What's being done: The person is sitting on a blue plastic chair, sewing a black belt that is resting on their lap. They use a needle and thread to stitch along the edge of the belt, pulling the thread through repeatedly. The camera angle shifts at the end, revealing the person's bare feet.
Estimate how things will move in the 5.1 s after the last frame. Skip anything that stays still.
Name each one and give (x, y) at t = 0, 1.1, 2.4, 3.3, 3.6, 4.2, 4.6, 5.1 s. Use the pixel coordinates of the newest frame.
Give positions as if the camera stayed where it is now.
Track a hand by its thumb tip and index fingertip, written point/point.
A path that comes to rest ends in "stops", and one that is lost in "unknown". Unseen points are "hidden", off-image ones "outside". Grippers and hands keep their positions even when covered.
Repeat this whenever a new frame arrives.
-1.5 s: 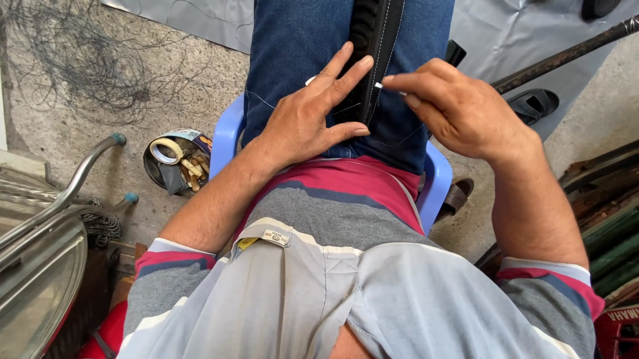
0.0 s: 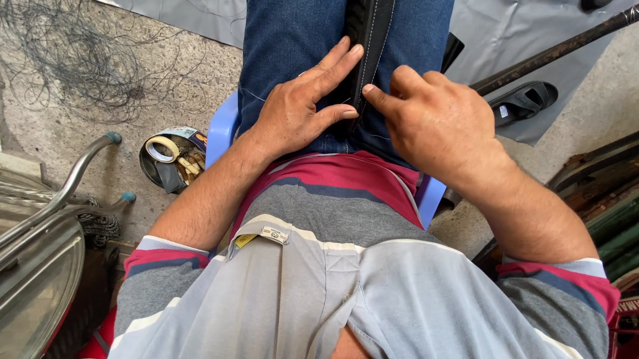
stitching awl: hidden (372, 90) hidden (372, 92) (373, 93) (413, 93) (444, 92) (419, 115)
thin sewing thread: (254, 95) (254, 95) (254, 95) (342, 99) (342, 87) (373, 91) (396, 94) (372, 99)
left hand: (356, 115)/(357, 51) (363, 115)/(364, 48) (365, 115)/(361, 51) (313, 112)/(320, 110) (331, 91)/(325, 69) (331, 106)/(372, 66) (368, 119)/(377, 61) (365, 98)/(372, 91)
right hand: (385, 111)/(368, 88) (379, 87)/(370, 86) (390, 94)/(368, 88) (385, 99)/(362, 70) (378, 101)/(363, 68) (404, 115)/(375, 69) (459, 99)/(441, 53) (386, 108)/(386, 111)

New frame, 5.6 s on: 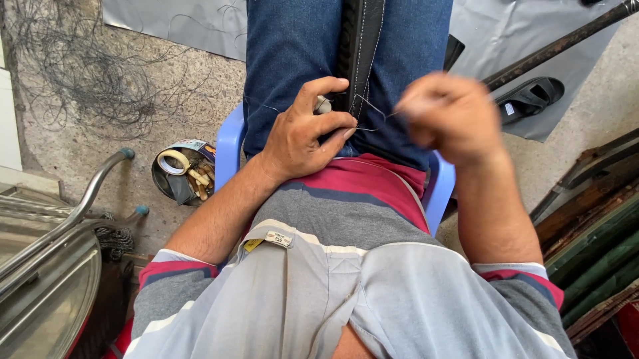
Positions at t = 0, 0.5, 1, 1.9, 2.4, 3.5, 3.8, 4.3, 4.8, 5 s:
stitching awl: (411, 112) (393, 99) (395, 93) (386, 93) (384, 91) (385, 96) (383, 92) hidden hidden hidden
thin sewing thread: (373, 110) (363, 108) (359, 92) (347, 94) (354, 97) stops
left hand: (349, 128)/(353, 125) (323, 107)/(333, 84) (351, 140)/(345, 73) (347, 111)/(352, 49) (353, 113)/(355, 46) (364, 111)/(365, 46) (373, 114)/(362, 45) (362, 108)/(356, 49) (362, 109)/(357, 49) (355, 114)/(353, 48)
right hand: (413, 105)/(407, 102) (378, 98)/(376, 90) (370, 86)/(373, 76) (400, 96)/(372, 83) (403, 93)/(368, 81) (376, 83)/(369, 84) (379, 87)/(370, 82) (381, 89)/(361, 74) (395, 98)/(365, 80) (390, 93)/(362, 80)

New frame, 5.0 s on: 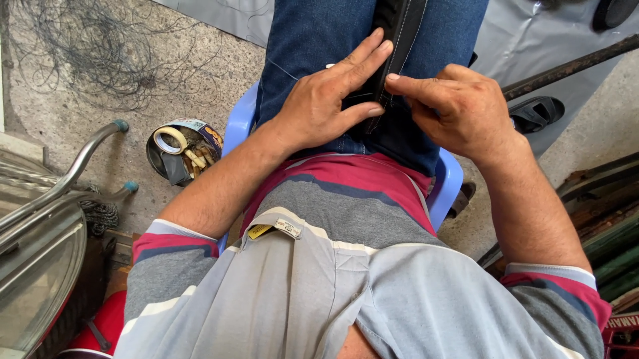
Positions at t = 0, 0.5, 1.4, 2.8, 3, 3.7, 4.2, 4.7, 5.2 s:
stitching awl: hidden (419, 97) (401, 91) (440, 107) (412, 104) (425, 103) (446, 78) (444, 76) (492, 76)
thin sewing thread: (282, 70) (282, 70) (372, 98) (391, 98) (387, 98) (384, 96) (389, 87) (373, 84) (391, 91)
left hand: (377, 113)/(389, 45) (383, 114)/(393, 47) (369, 110)/(381, 106) (386, 102)/(388, 97) (379, 119)/(381, 115) (356, 101)/(359, 76) (375, 140)/(387, 83) (358, 96)/(376, 64) (214, 7)/(225, 2)
right hand: (415, 95)/(392, 79) (409, 86)/(393, 77) (414, 100)/(394, 82) (413, 99)/(415, 115) (399, 111)/(408, 104) (410, 96)/(408, 92) (411, 71)/(412, 67) (410, 65)/(406, 58) (498, 84)/(483, 51)

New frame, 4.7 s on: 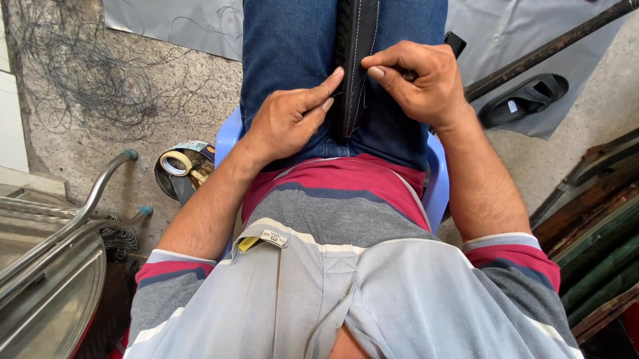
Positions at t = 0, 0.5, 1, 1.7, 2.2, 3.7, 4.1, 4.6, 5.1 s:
stitching awl: (406, 74) (445, 69) (377, 89) (369, 89) (361, 90) (365, 91) (433, 58) (405, 95) (393, 95)
thin sewing thread: (351, 90) (371, 93) (354, 96) (354, 96) (354, 96) (347, 91) (389, 88) (368, 90) (371, 101)
left hand: (329, 104)/(341, 72) (182, 41)/(193, 35) (346, 115)/(346, 43) (345, 112)/(344, 46) (351, 119)/(350, 47) (324, 98)/(341, 61) (336, 100)/(361, 66) (351, 89)/(353, 84) (345, 117)/(345, 115)
right hand: (371, 68)/(367, 62) (451, 76)/(433, 46) (395, 89)/(364, 81) (387, 92)/(362, 82) (385, 89)/(360, 85) (378, 100)/(359, 72) (451, 87)/(424, 50) (376, 96)/(379, 97) (460, 57)/(475, 80)

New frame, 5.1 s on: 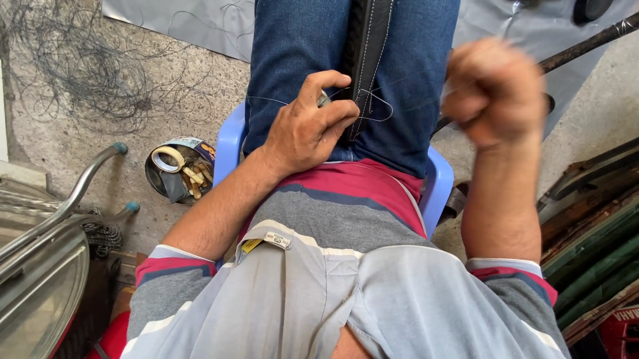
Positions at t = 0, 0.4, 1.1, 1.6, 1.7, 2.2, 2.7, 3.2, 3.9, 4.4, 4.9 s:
stitching awl: (401, 99) (392, 98) (407, 99) (412, 103) (413, 92) (391, 86) (382, 86) (386, 87) (377, 83) (375, 83) (402, 86)
thin sewing thread: (375, 104) (371, 103) (367, 95) (357, 91) (329, 96) (364, 92) (364, 92) (364, 92) (336, 98) (349, 81) (366, 85)
left hand: (353, 118)/(353, 116) (335, 105)/(340, 81) (359, 134)/(353, 70) (310, 94)/(323, 96) (242, 42)/(251, 79) (354, 107)/(362, 44) (358, 113)/(366, 46) (364, 114)/(366, 48) (307, 112)/(308, 110) (340, 90)/(333, 60) (339, 87)/(380, 45)
right hand: (471, 65)/(483, 89) (381, 95)/(383, 87) (380, 85)/(382, 81) (387, 109)/(384, 81) (417, 105)/(399, 77) (408, 90)/(378, 76) (398, 99)/(379, 78) (397, 88)/(377, 82) (385, 86)/(366, 67) (385, 89)/(371, 63) (419, 106)/(385, 63)

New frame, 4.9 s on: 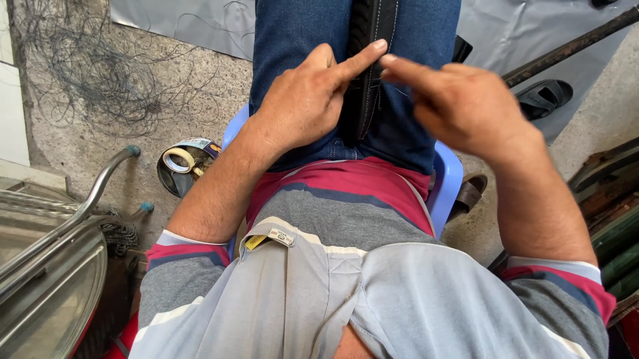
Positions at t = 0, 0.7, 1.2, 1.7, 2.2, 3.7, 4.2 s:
stitching awl: (404, 83) (446, 87) (428, 78) (554, 37) (409, 78) (396, 79) (401, 77)
thin sewing thread: (368, 83) (394, 88) (376, 89) (380, 95) (370, 93) (358, 84) (358, 84)
left hand: (340, 86)/(380, 42) (383, 82)/(385, 75) (365, 95)/(366, 93) (357, 113)/(360, 107) (323, 101)/(331, 94) (356, 96)/(362, 32) (360, 96)/(364, 33)
right hand: (423, 103)/(387, 60) (415, 110)/(419, 46) (392, 70)/(406, 99) outside/(573, 1) (384, 67)/(387, 61) (413, 82)/(380, 70) (415, 78)/(379, 66)

